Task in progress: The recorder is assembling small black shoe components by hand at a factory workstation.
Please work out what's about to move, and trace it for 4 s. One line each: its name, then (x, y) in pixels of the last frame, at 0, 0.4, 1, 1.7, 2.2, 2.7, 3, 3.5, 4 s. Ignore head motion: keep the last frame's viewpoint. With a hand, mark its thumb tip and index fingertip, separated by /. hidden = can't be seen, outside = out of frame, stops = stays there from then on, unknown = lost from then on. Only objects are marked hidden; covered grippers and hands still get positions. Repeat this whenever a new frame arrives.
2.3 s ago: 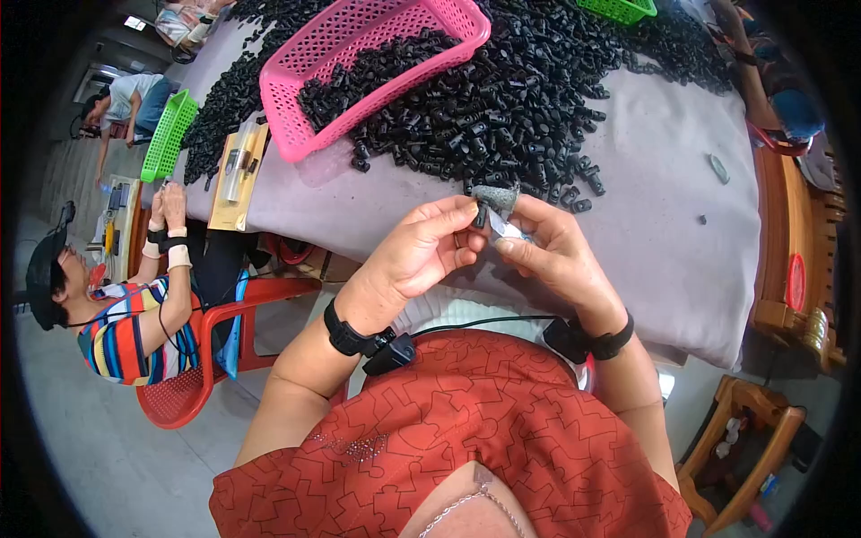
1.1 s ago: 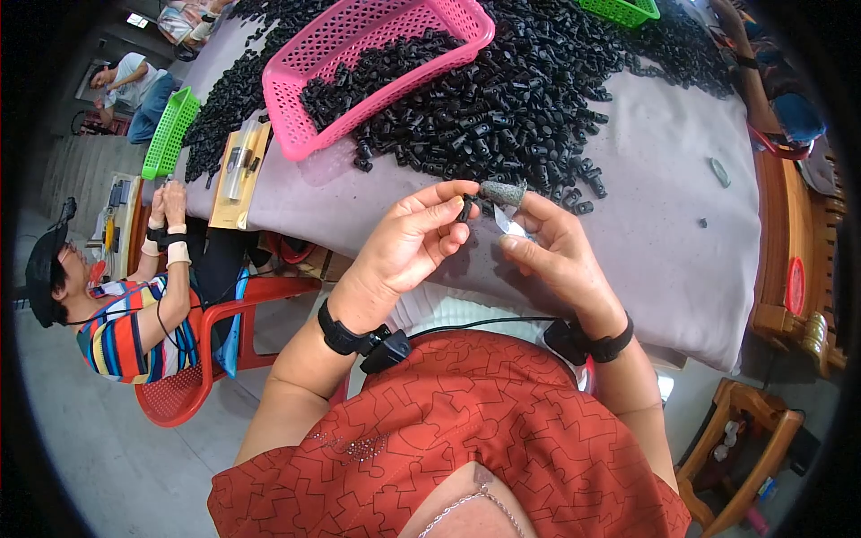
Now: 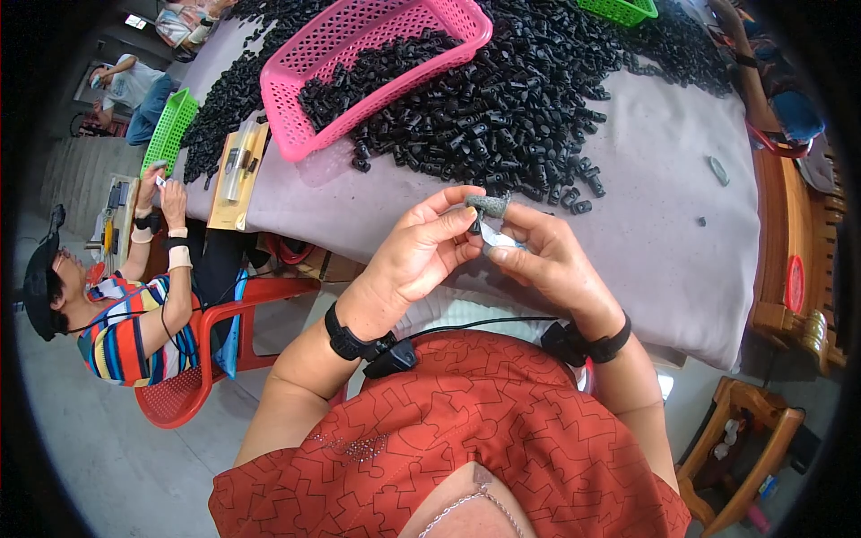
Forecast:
small trimming knife with white wrapped handle: (498, 238) (502, 238) (503, 235) (505, 225) (504, 228) (504, 226) (503, 227) (509, 224) (498, 238)
small black plastic component: (476, 222) (479, 225) (436, 176) hidden hidden hidden hidden hidden hidden
small black plastic component: hidden hidden hidden hidden (431, 185) (436, 204) (435, 201) (459, 202) (479, 216)
left hand: (467, 209)/(479, 190) (472, 212)/(485, 192) (416, 167)/(437, 152) (395, 151)/(405, 131) (429, 193)/(429, 182) (438, 192)/(435, 182) (437, 210)/(435, 194) (451, 199)/(467, 184) (466, 209)/(487, 184)
right hand: (493, 250)/(479, 215) (497, 250)/(482, 212) (496, 251)/(484, 206) (499, 240)/(489, 222) (498, 244)/(494, 236) (499, 240)/(488, 220) (499, 243)/(488, 223) (502, 239)/(493, 196) (493, 253)/(482, 199)

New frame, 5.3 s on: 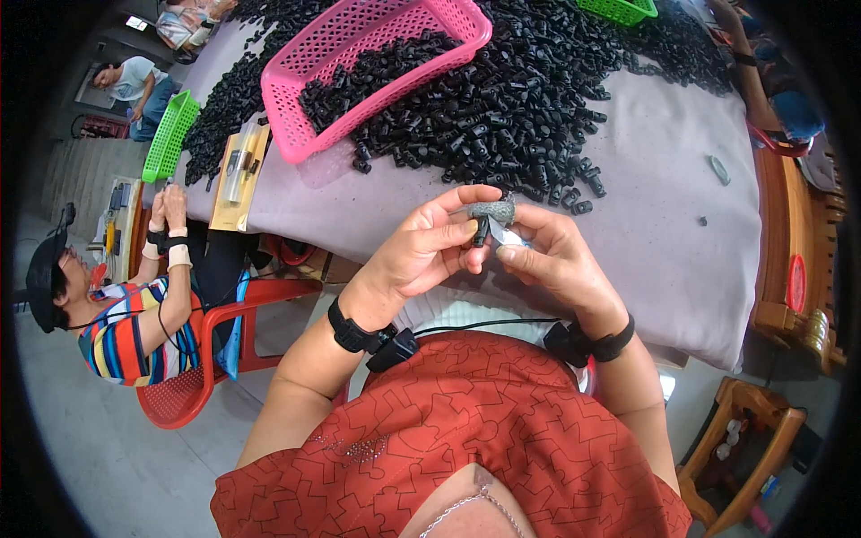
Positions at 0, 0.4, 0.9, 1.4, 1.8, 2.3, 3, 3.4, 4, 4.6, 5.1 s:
small trimming knife with white wrapped handle: (507, 237) (504, 239) (512, 221) (507, 228) (498, 239) (514, 222) (511, 219) (504, 223) (509, 215) (507, 217) (518, 209)
small black plastic component: (482, 230) (479, 230) (454, 206) (466, 205) (477, 223) (393, 113) hidden hidden hidden hidden hidden
small black plastic component: (362, 165) (362, 165) (362, 165) (362, 165) (362, 165) (364, 163) (367, 160) (410, 175) (413, 166) (413, 168) (455, 190)
left hand: (472, 221)/(495, 192) (470, 219)/(495, 195) (441, 195)/(460, 186) (452, 197)/(467, 186) (467, 209)/(477, 191) (375, 122)/(389, 100) (382, 170)/(369, 134) (419, 181)/(414, 147) (430, 174)/(421, 138) (432, 172)/(423, 153) (459, 195)/(451, 184)
right hand: (498, 253)/(485, 214) (497, 255)/(480, 216) (504, 236)/(492, 212) (501, 243)/(489, 197) (494, 255)/(482, 207) (508, 232)/(500, 225) (503, 230)/(500, 227) (498, 233)/(498, 233) (500, 224)/(499, 220) (500, 230)/(506, 232) (508, 223)/(503, 207)

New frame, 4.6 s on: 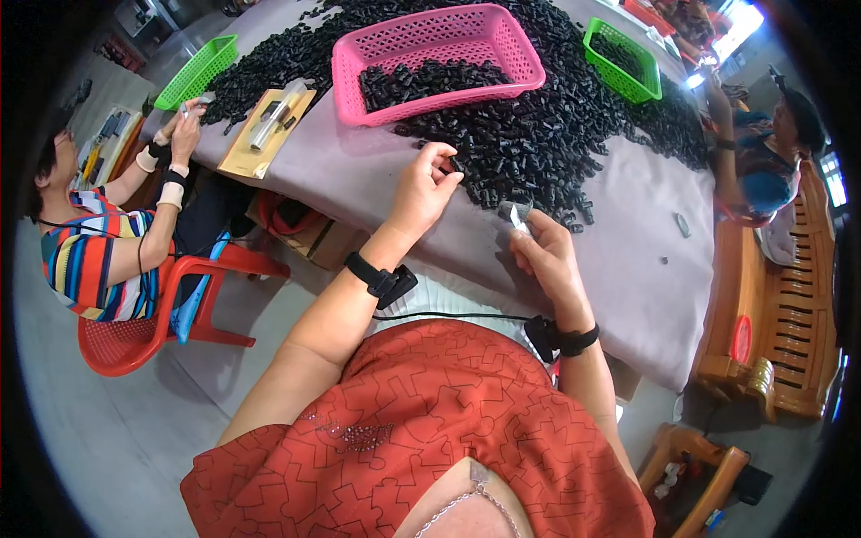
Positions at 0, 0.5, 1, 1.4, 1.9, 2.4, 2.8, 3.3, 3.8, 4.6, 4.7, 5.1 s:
small trimming knife with white wrapped handle: (519, 222) (530, 217) (520, 225) (511, 240) (506, 240) (507, 240) (504, 241) (504, 240) (508, 235) (525, 225) (520, 227) (517, 225)
small black plastic component: (445, 167) (482, 191) (500, 202) (497, 220) (496, 218) (494, 221) (490, 224) (493, 221) (492, 224) (478, 189) (462, 160) hidden
left hand: (458, 175)/(456, 157) (481, 197)/(478, 186) (494, 205)/(500, 196) (496, 210)/(509, 189) (491, 212)/(509, 192) (492, 207)/(511, 193) (492, 207)/(512, 195) (495, 205)/(514, 193) (496, 209)/(516, 200) (471, 179)/(487, 174) (451, 150)/(464, 143) (443, 106)/(438, 88)
right hand: (512, 231)/(515, 235) (520, 227)/(516, 215) (512, 236)/(509, 209) (510, 250)/(506, 207) (505, 252)/(498, 210) (505, 250)/(498, 213) (501, 250)/(494, 217) (503, 251)/(494, 215) (504, 249)/(495, 222) (516, 233)/(509, 215) (514, 235)/(508, 222) (511, 235)/(506, 226)

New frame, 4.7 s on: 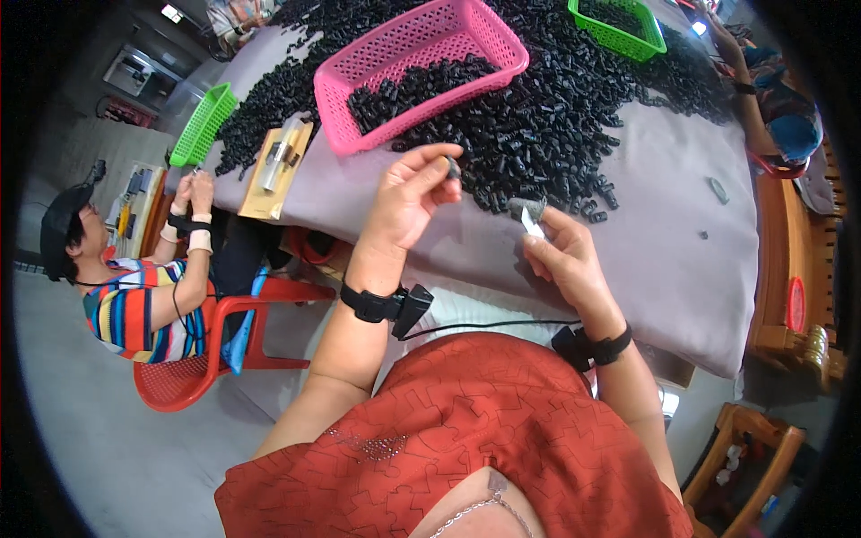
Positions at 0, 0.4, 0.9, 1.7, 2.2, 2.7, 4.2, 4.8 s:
small trimming knife with white wrapped handle: (531, 226) (528, 225) (529, 227) (528, 245) (526, 237) (529, 239) (538, 222) (534, 221)
small black plastic component: (446, 184) (446, 184) (457, 182) (508, 222) (507, 224) (509, 227) hidden hidden
left hand: (440, 159)/(455, 148) (424, 115)/(416, 96) (454, 190)/(454, 182) (497, 209)/(511, 195) (494, 213)/(511, 198) (496, 215)/(513, 200) (420, 159)/(420, 149) (408, 173)/(408, 161)
right hand: (525, 236)/(518, 223) (522, 238)/(517, 228) (523, 240)/(513, 220) (524, 258)/(512, 205) (524, 246)/(505, 213) (525, 252)/(507, 219) (531, 233)/(527, 229) (529, 233)/(527, 233)

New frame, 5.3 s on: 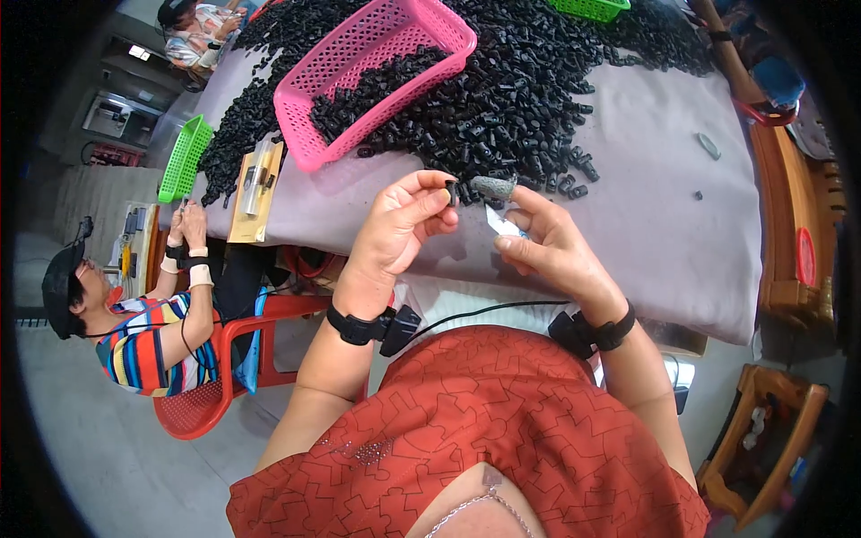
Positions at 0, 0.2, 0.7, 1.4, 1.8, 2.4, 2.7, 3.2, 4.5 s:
small black plastic component: (452, 194) (468, 208) (476, 219) (482, 227) (471, 212) (459, 203) (468, 206) (481, 216) (481, 226)
left hand: (441, 193)/(448, 180) (459, 202)/(469, 186) (468, 215)/(486, 194) (475, 219)/(491, 202) (461, 211)/(474, 199) (448, 196)/(470, 184) (455, 201)/(474, 180) (468, 207)/(486, 183) (472, 209)/(493, 189)

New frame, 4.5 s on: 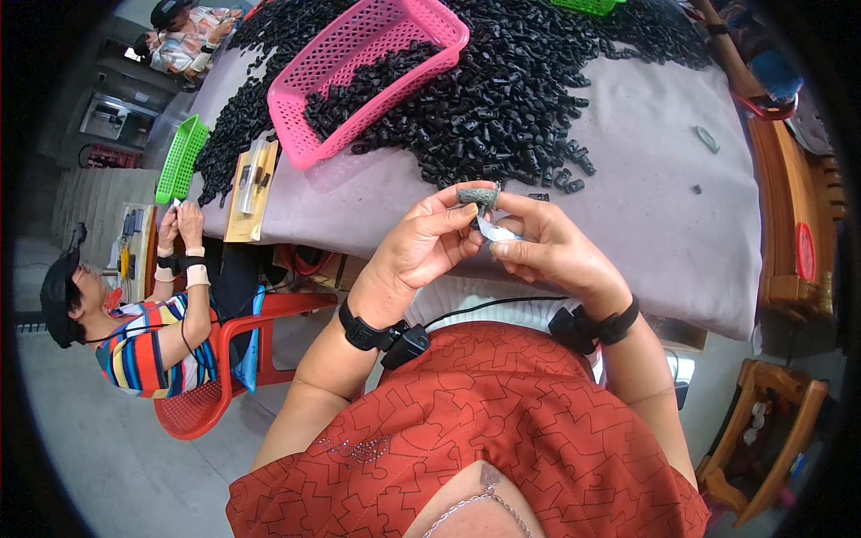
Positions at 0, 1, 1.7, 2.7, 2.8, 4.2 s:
small trimming knife with white wrapped handle: (495, 233) (501, 221) (505, 211) stops
small black plastic component: (476, 221) (456, 196) hidden hidden hidden hidden
small black plastic component: hidden hidden hidden (450, 181) (450, 181) (440, 199)
left hand: (467, 204)/(489, 183) (441, 188)/(461, 169) (418, 158)/(420, 139) (455, 189)/(451, 175) (454, 189)/(451, 175) (437, 197)/(440, 186)
right hand: (496, 244)/(472, 202) (497, 233)/(480, 211) (499, 221)/(497, 222) (497, 227)/(494, 227) (497, 227)/(494, 227) (496, 224)/(484, 200)

